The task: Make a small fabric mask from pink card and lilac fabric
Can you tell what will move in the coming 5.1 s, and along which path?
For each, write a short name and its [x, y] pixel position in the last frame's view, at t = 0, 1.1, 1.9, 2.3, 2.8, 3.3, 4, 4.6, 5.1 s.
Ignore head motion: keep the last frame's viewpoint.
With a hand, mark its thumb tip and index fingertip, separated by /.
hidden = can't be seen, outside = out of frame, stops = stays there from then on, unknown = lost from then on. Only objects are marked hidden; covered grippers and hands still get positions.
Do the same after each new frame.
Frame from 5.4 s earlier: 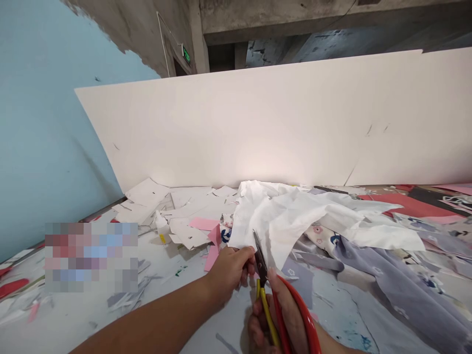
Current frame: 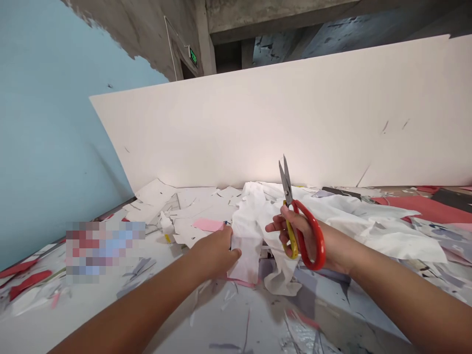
red and yellow scissors: [294, 212] [312, 326] [280, 311] [281, 307] [278, 309] [275, 306] [273, 306] [272, 301] [271, 299]
large white cloth: [324, 218] [315, 224] [310, 225] stops
left hand: [237, 249]/[233, 243] [245, 258]/[239, 259] [245, 259]/[245, 261] [256, 264]/[255, 284] [258, 265]/[256, 291] [260, 270]/[251, 302] [260, 271]/[251, 301] [258, 269]/[253, 298] [258, 273]/[249, 300]
right hand: [281, 207]/[277, 222] [304, 297]/outside [279, 287]/[267, 351] [281, 288]/[269, 339] [275, 289]/[262, 344] [271, 293]/[270, 336] [273, 286]/[260, 335] [271, 290]/[265, 338] [269, 277]/[261, 325]

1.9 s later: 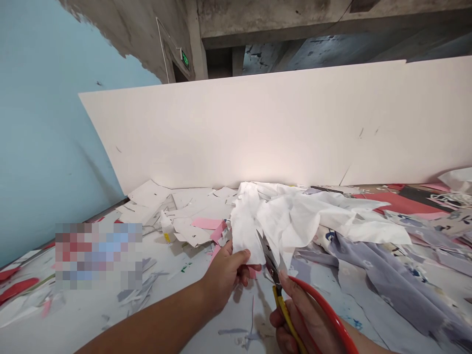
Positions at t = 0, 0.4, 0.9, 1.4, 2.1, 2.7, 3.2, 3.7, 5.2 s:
red and yellow scissors: [284, 290] [284, 287] [281, 289] [278, 288] [277, 287] [275, 284] [275, 282] [273, 279] [271, 275]
left hand: [249, 249]/[248, 252] [260, 252]/[259, 271] [262, 253]/[261, 277] [262, 258]/[257, 287] [263, 259]/[256, 287] [261, 258]/[258, 283] [261, 261]/[254, 285] [260, 263]/[254, 284] [260, 267]/[256, 283]
right hand: [281, 271]/[276, 323] [282, 272]/[277, 313] [277, 274]/[271, 318] [273, 278]/[276, 312] [275, 272]/[268, 312] [274, 275]/[272, 314] [271, 264]/[267, 304] [265, 257]/[265, 298] [262, 249]/[265, 290]

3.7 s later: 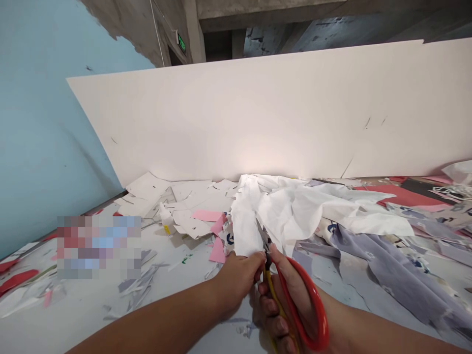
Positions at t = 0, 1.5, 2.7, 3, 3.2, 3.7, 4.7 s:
red and yellow scissors: [275, 271] [274, 267] [272, 259] [273, 259] [273, 258] [271, 257] [305, 248]
right hand: [268, 249]/[267, 290] [264, 242]/[267, 282] [263, 240]/[269, 276] [264, 235]/[268, 275] [265, 233]/[268, 273] [264, 232]/[269, 270] [295, 226]/[305, 273]

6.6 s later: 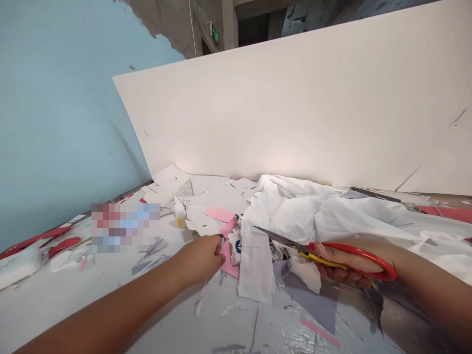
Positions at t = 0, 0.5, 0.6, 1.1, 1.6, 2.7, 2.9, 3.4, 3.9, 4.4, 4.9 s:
red and yellow scissors: [317, 255] [318, 251] [319, 251] [319, 249] [317, 249] [318, 248] [317, 248] [314, 245] [306, 229] [301, 231] [300, 237]
pink card rectangle: [229, 260] [211, 256] [240, 261] [257, 261] [258, 260] [234, 291] [230, 266] stops
small white fabric strip: [256, 267] [256, 267] [256, 267] [256, 267] [256, 267] [256, 267] [264, 250] [260, 255] [257, 253] stops
left hand: [220, 258]/[213, 260] [215, 215]/[213, 221] [233, 221]/[233, 223] [252, 229]/[246, 232] [255, 230]/[249, 231] [249, 247]/[246, 246] [282, 312]/[281, 293] [270, 327]/[272, 297] [270, 323]/[266, 296] [267, 323]/[262, 294] [265, 323]/[261, 296]
right hand: [312, 238]/[331, 273] [316, 233]/[329, 272] [316, 233]/[329, 271] [318, 230]/[331, 270] [318, 231]/[329, 269] [319, 229]/[329, 270] [318, 230]/[328, 270] [304, 230]/[330, 267] [298, 229]/[326, 252] [295, 229]/[316, 254] [296, 236]/[317, 256]

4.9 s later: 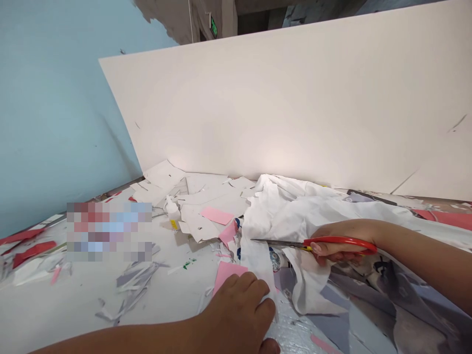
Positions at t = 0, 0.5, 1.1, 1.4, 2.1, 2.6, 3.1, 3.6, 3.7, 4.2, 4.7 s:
red and yellow scissors: [310, 244] [305, 240] [302, 243] [298, 240] [294, 240] [290, 239] [294, 243] [311, 247] [306, 245] [338, 259] [338, 259]
pink card rectangle: [227, 272] [227, 272] [227, 272] [227, 272] [227, 272] [227, 272] [227, 272] [227, 272] [227, 272] [247, 306] [256, 259]
small white fabric strip: [258, 262] [258, 261] [258, 260] [257, 259] [257, 260] [256, 261] [256, 260] [256, 261] [261, 282] [265, 279] [253, 285]
left hand: [273, 343]/[267, 310] [273, 344]/[266, 310] [273, 342]/[267, 312] [273, 343]/[267, 311] [271, 345]/[265, 311] [272, 342]/[266, 312] [272, 344]/[267, 313] [258, 311]/[269, 292] [228, 272]/[246, 267] [233, 273]/[233, 269] [242, 237]/[236, 240]
right hand: [307, 245]/[327, 265] [297, 241]/[324, 260] [296, 243]/[319, 265] [292, 242]/[317, 265] [289, 241]/[313, 262] [281, 244]/[313, 259] [296, 245]/[314, 247] [324, 255]/[327, 252] [318, 256]/[319, 256] [263, 247]/[263, 251] [259, 235]/[257, 242]

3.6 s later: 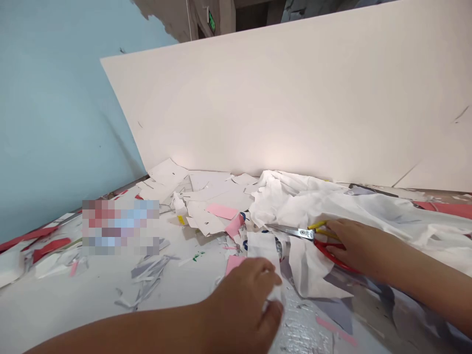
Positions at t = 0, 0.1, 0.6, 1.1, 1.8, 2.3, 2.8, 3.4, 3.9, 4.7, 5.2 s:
red and yellow scissors: [316, 237] [310, 234] [338, 246] stops
pink card rectangle: [235, 263] [235, 263] [256, 296] [264, 252] [259, 238] [261, 243] [257, 230] [258, 228] [254, 229] stops
small white fabric strip: [263, 251] [269, 269] [273, 267] [262, 271] [265, 248] [250, 240] [260, 217] [263, 214] [259, 215] [260, 219] [259, 221]
left hand: [267, 295]/[277, 278] [237, 261]/[254, 256] [242, 261]/[242, 258] [250, 229]/[243, 232] [265, 245]/[253, 223] [258, 244]/[252, 232] [251, 237]/[242, 233] [245, 228]/[240, 232] [240, 223]/[232, 234] [245, 228]/[239, 233] [245, 226]/[238, 228]
right hand: [328, 245]/[331, 242] [322, 246]/[323, 246] [270, 238]/[269, 242] [266, 226]/[264, 233] [265, 238]/[264, 235] [275, 227]/[275, 217] [275, 227]/[277, 219] [275, 230]/[274, 218] [275, 225]/[274, 223] [276, 225]/[274, 228] [274, 224]/[277, 227]

